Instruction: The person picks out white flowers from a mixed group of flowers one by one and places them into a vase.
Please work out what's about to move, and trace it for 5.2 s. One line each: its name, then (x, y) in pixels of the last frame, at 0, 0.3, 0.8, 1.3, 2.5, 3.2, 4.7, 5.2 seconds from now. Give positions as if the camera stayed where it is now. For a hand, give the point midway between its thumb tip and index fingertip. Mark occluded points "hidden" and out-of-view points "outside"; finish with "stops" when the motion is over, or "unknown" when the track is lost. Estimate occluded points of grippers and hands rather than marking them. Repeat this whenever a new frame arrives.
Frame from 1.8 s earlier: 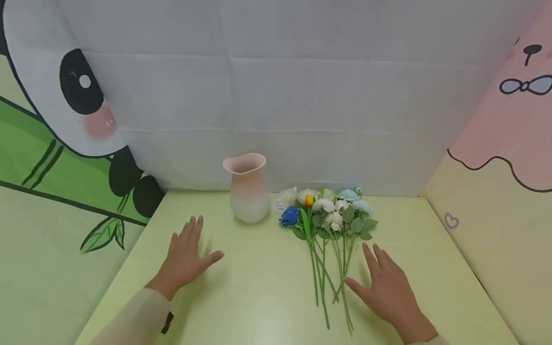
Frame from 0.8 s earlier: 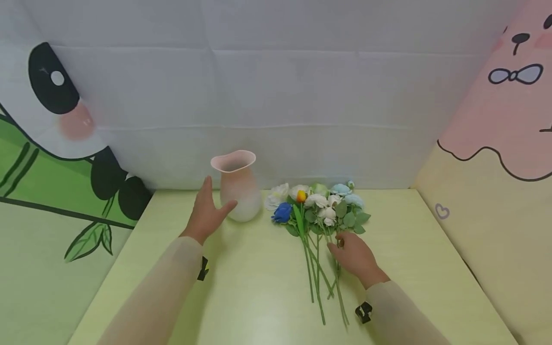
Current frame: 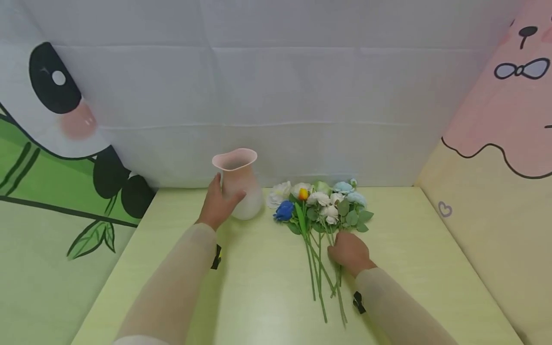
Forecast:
white multi-bloom flower sprig: (332, 230) (332, 230) (332, 227) (336, 225) (341, 225) (339, 203) (316, 149) (301, 123)
right hand: (328, 250) (330, 249) (330, 249) (330, 249) (333, 241) (326, 219) (298, 168) (284, 144)

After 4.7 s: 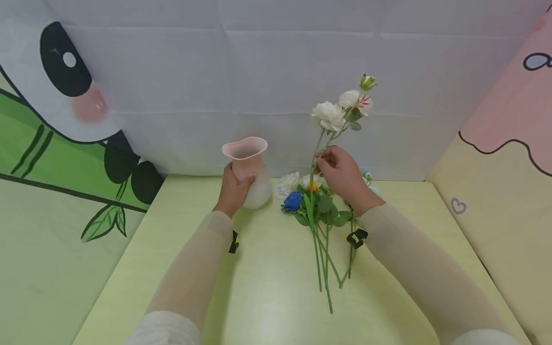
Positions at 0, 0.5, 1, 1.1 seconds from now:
white multi-bloom flower sprig: (329, 141) (314, 113) (288, 82) (281, 78)
right hand: (309, 160) (296, 135) (273, 109) (267, 107)

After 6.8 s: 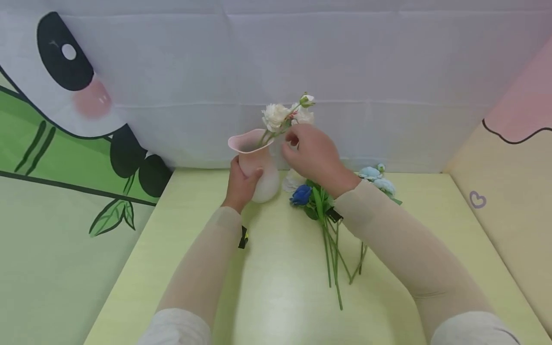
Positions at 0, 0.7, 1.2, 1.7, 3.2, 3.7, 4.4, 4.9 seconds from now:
right hand: (277, 145) (321, 165) (338, 188) (335, 204) (357, 227) (359, 227) (352, 224) (353, 223)

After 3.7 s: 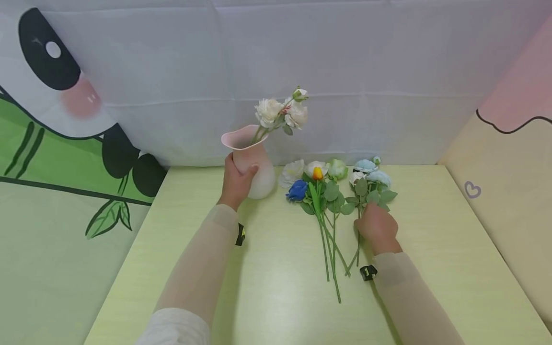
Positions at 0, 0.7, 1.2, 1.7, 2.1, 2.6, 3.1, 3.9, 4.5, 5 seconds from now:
single white rose: (359, 201) (358, 201) (358, 200) (358, 199) (358, 198) (356, 194) (358, 185) (344, 167) (334, 159) (317, 145)
right hand: (355, 221) (348, 219) (349, 218) (348, 214) (348, 213) (346, 204) (345, 196) (329, 184) (320, 177) (306, 162)

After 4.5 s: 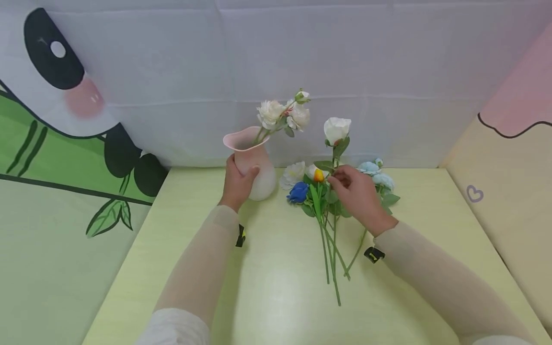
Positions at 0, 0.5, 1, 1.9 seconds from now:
single white rose: (336, 161) (319, 146) (298, 113) (272, 60)
right hand: (321, 179) (307, 164) (287, 136) (265, 84)

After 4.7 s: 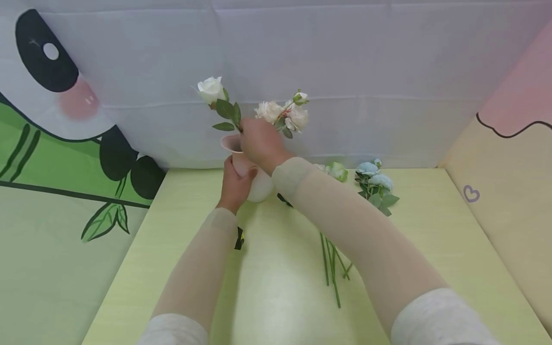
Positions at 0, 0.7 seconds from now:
single white rose: (235, 122) (230, 132)

